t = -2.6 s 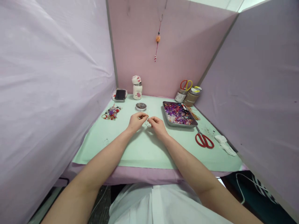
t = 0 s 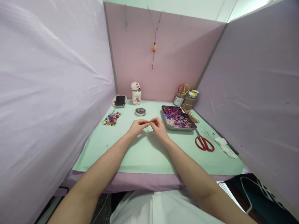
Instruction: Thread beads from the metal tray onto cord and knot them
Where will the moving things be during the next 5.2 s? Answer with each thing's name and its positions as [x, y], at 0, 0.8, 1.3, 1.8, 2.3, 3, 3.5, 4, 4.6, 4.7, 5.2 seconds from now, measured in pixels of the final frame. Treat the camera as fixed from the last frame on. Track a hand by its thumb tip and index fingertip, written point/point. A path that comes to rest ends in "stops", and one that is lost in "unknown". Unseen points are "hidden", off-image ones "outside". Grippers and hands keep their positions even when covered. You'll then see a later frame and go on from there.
thin tan beading cord: [149, 126] [147, 125] [148, 126] [150, 124] [149, 128] [149, 129] [149, 128] [144, 121] [147, 118] stops
left hand: [150, 124]/[150, 123] [147, 121]/[147, 120] [150, 124]/[149, 124] [148, 122]/[147, 122] [148, 123]/[146, 124] [149, 124]/[146, 126] [146, 123]/[145, 124] [138, 117]/[138, 119] [135, 117]/[137, 116] [135, 117]/[137, 115] [132, 112]/[134, 111]
right hand: [151, 122]/[152, 122] [149, 123]/[150, 125] [150, 123]/[150, 123] [153, 121]/[154, 123] [153, 121]/[154, 122] [152, 122]/[154, 123] [152, 122]/[153, 123] [152, 125]/[150, 126] [159, 118]/[157, 120] [159, 118]/[158, 119] [160, 117]/[160, 119]

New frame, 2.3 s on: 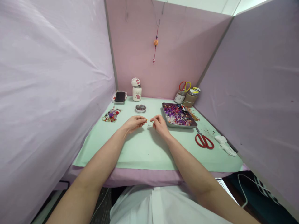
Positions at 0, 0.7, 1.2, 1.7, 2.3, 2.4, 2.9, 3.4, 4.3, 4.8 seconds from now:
thin tan beading cord: [149, 125] [149, 126] [149, 125] [144, 118] [147, 115] [147, 114] [147, 112] [146, 112] [145, 117] [142, 125]
left hand: [148, 120]/[146, 120] [149, 121]/[146, 123] [146, 120]/[145, 121] [138, 114]/[138, 116] [135, 113]/[137, 112] [135, 113]/[137, 112] [132, 109]/[134, 108] [129, 107]/[132, 107] [131, 114]/[133, 115] [129, 121]/[126, 125]
right hand: [153, 118]/[154, 119] [152, 118]/[154, 120] [152, 119]/[153, 120] [152, 122]/[150, 123] [159, 115]/[157, 117] [160, 115]/[158, 116] [160, 114]/[160, 116] [161, 114]/[161, 116] [161, 113]/[161, 116] [154, 118]/[155, 121]

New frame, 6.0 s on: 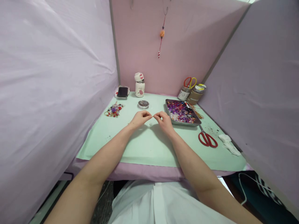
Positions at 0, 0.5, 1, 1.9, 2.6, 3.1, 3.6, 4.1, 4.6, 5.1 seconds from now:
small pale translucent bead: [150, 124] [150, 124] [151, 122] [153, 118] stops
right hand: [155, 115]/[155, 119] [153, 120]/[151, 118] [152, 123]/[151, 123] [154, 118]/[154, 117] [154, 119]/[153, 118] [154, 119]/[154, 118] [154, 119]/[154, 118] [154, 119]/[154, 118] [154, 119]/[153, 118] [155, 116]/[153, 117]

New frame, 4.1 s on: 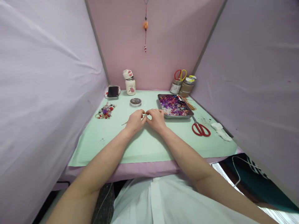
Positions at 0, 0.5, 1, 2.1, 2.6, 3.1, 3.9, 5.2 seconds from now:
thin tan beading cord: [138, 119] [137, 119] [139, 117] [146, 113] [142, 119] [139, 118] [140, 115] [140, 112]
small pale translucent bead: [146, 114] [144, 114] [144, 114] [137, 117] [133, 121] hidden hidden hidden
left hand: [146, 115]/[145, 115] [145, 115]/[144, 115] [145, 113]/[143, 113] [138, 118]/[137, 116] [132, 122]/[133, 122] [146, 110]/[145, 114] [146, 114]/[144, 116] [144, 113]/[141, 114]
right hand: [147, 116]/[146, 115] [146, 116]/[145, 115] [147, 113]/[145, 114] [160, 105]/[158, 106] [154, 111]/[153, 113] [147, 114]/[146, 116] [146, 114]/[145, 117] [164, 107]/[162, 108]

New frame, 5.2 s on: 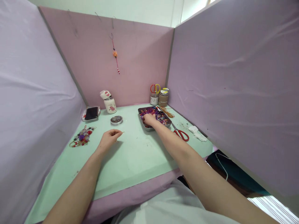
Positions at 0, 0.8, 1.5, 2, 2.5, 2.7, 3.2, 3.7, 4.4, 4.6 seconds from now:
thin tan beading cord: [119, 133] [117, 133] [118, 137] stops
small red bead: hidden [127, 129] [125, 133] [125, 134] stops
right hand: [145, 121]/[144, 122] [127, 129]/[127, 128] [126, 133]/[127, 131] [126, 134]/[126, 132] [125, 134]/[126, 133] stops

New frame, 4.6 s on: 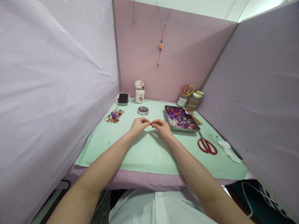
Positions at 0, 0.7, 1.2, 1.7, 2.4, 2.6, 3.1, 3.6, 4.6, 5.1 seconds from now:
thin tan beading cord: [144, 125] [145, 125] [145, 125] [147, 125] [152, 121] [152, 123] [149, 131] [151, 130] [152, 125] [152, 127]
small pale translucent bead: hidden hidden hidden hidden [141, 128] [142, 128] [141, 130] [142, 130] [149, 125] [149, 126]
small red bead: [151, 124] [152, 122] [152, 123] [151, 123] [146, 122] [144, 127] [142, 130] [144, 130] [151, 125] [151, 126]
left hand: [150, 123]/[150, 124] [151, 122]/[151, 124] [151, 123]/[150, 125] [152, 122]/[151, 124] [147, 123]/[146, 123] [143, 127]/[145, 128] [140, 130]/[143, 126] [139, 129]/[140, 129] [150, 125]/[148, 122] [152, 126]/[150, 126]
right hand: [152, 124]/[153, 123] [153, 123]/[153, 123] [152, 123]/[152, 123] [153, 123]/[152, 121] [162, 118]/[161, 119] [165, 118]/[164, 119] [157, 124]/[154, 122] [147, 128]/[146, 131] [152, 124]/[152, 126] [152, 126]/[150, 126]

